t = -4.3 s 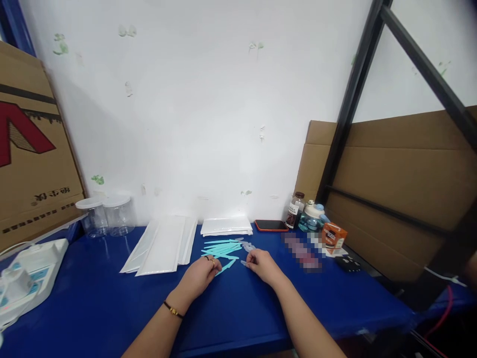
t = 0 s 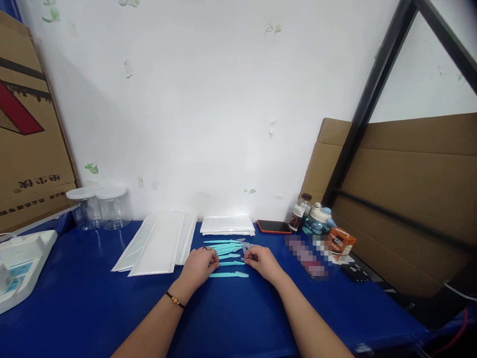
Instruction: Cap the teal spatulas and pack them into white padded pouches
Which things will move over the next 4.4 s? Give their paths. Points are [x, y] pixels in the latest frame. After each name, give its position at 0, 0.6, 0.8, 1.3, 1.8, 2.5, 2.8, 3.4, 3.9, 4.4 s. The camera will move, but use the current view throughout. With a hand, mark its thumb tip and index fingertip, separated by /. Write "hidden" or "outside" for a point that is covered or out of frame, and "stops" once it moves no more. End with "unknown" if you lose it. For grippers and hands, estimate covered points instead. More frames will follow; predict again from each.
teal spatula: hidden hidden hidden hidden [230, 250] [232, 255] [233, 256] [233, 260] stops
left hand: [217, 264]/[216, 265] [216, 264]/[215, 265] [219, 266]/[218, 268] [222, 265]/[224, 263] [220, 257]/[220, 256] [218, 252]/[217, 260] [218, 253]/[217, 260] [220, 251]/[219, 252] [222, 250]/[220, 256] [224, 254]/[224, 257]
right hand: [247, 261]/[246, 261] [249, 263]/[249, 264] [245, 265]/[245, 266] [251, 249]/[242, 250] [250, 261]/[249, 258] [251, 258]/[248, 258] [251, 260]/[248, 260] [261, 251]/[255, 249] [251, 254]/[248, 256] [257, 246]/[251, 246]

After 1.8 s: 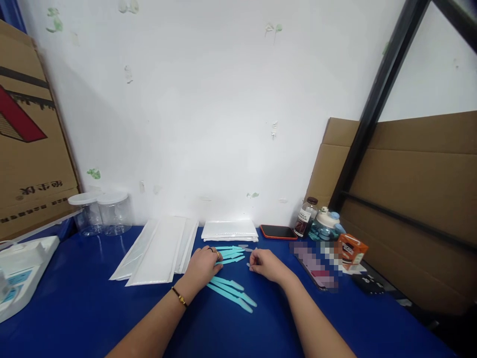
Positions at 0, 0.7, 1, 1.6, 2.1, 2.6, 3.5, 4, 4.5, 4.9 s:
teal spatula: [230, 261] [233, 267] [233, 267] [234, 272] [234, 272] [234, 272] [234, 272] [234, 272] hidden hidden
right hand: [252, 270]/[251, 268] [254, 268]/[250, 267] [253, 270]/[250, 269] [264, 260]/[258, 257] [253, 263]/[250, 265] [260, 254]/[254, 255] [263, 260]/[256, 261] [255, 266]/[252, 270] [251, 269]/[249, 268] [246, 272]/[243, 271]

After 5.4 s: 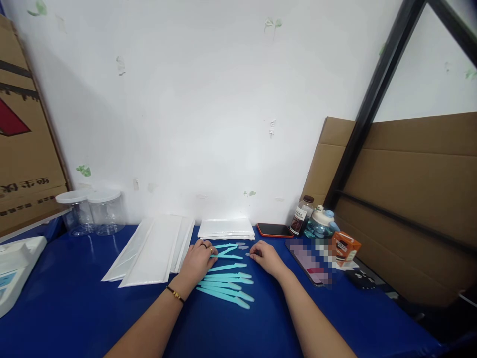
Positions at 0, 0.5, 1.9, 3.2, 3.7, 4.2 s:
right hand: [253, 256]/[251, 255] [256, 265]/[251, 263] [246, 247]/[245, 248] [245, 260]/[245, 261] [244, 262]/[243, 263] [245, 245]/[239, 244]

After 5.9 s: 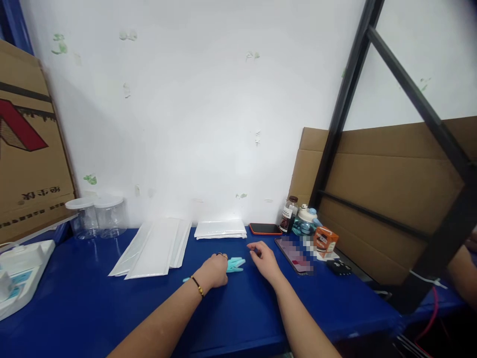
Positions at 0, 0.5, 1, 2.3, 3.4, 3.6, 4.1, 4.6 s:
white padded pouch: [154, 249] [154, 249] [154, 249] [162, 238] [207, 293] [209, 293] [210, 298] [214, 294]
bunch of teal spatulas: [230, 266] [232, 252] [221, 245] [254, 251] [253, 198] [241, 212] [241, 216] [240, 220]
left hand: [224, 277]/[227, 266] [223, 263]/[224, 254] [228, 253]/[227, 244] [163, 246]/[157, 223] [208, 290]/[236, 258] [205, 295]/[238, 258] [203, 299]/[238, 274] [209, 289]/[240, 265]

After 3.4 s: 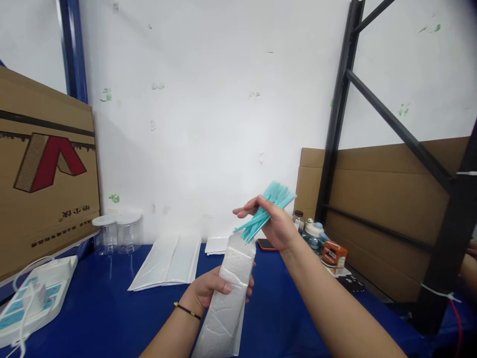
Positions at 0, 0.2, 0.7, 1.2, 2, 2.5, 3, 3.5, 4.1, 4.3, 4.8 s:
white padded pouch: [227, 298] [229, 298] [229, 303] [233, 300] [238, 280] [231, 306] [236, 288] [235, 252] [228, 240] [235, 238] [235, 238]
white padded pouch: [155, 263] [155, 263] [155, 263] [155, 263] [155, 263] [155, 263] [155, 263] [155, 263] [155, 263] [162, 257] [166, 249]
bunch of teal spatulas: [265, 211] [254, 223] [254, 227] [253, 230] hidden hidden hidden hidden hidden hidden hidden
left hand: [229, 293]/[251, 266] [226, 298]/[253, 266] [225, 302]/[253, 281] [229, 294]/[255, 273] [235, 261]/[247, 263] [247, 281]/[257, 294] [219, 263]/[243, 273] [219, 251]/[209, 240] [203, 237]/[196, 232] [174, 255]/[162, 248] [165, 246]/[167, 239]
right hand: [261, 198]/[249, 210] [249, 208]/[236, 214] [247, 212]/[237, 222] [241, 225]/[232, 229] [247, 229]/[242, 234] [251, 271]/[244, 256] [262, 253]/[261, 262] [260, 245]/[258, 253] [251, 230]/[253, 230] [258, 231]/[259, 231] [248, 251]/[246, 249]

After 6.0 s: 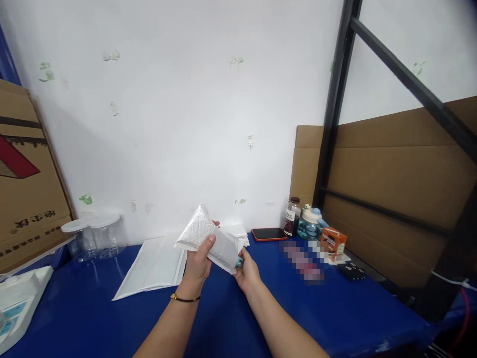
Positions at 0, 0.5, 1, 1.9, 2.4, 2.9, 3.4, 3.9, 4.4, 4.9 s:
white padded pouch: [212, 242] [200, 250] [187, 247] [153, 241] [150, 248] [156, 253] [153, 257] stops
bunch of teal spatulas: [240, 262] [237, 265] [227, 275] [225, 275] stops
teal spatula: hidden hidden hidden hidden [247, 284] [245, 284] [231, 301] [222, 306] stops
teal spatula: hidden hidden hidden hidden hidden hidden [229, 283] [226, 289] [230, 296] [225, 295]
clear plastic cap: hidden hidden hidden hidden [263, 278] [263, 283] [244, 300] [250, 300] stops
left hand: [213, 235]/[211, 223] [195, 238]/[194, 230] [185, 232]/[182, 223] [132, 230]/[141, 222] [134, 251]/[128, 246] [156, 251]/[144, 243] [222, 303]/[221, 307] [215, 292]/[216, 290] [217, 299]/[216, 303] [215, 286]/[217, 281]

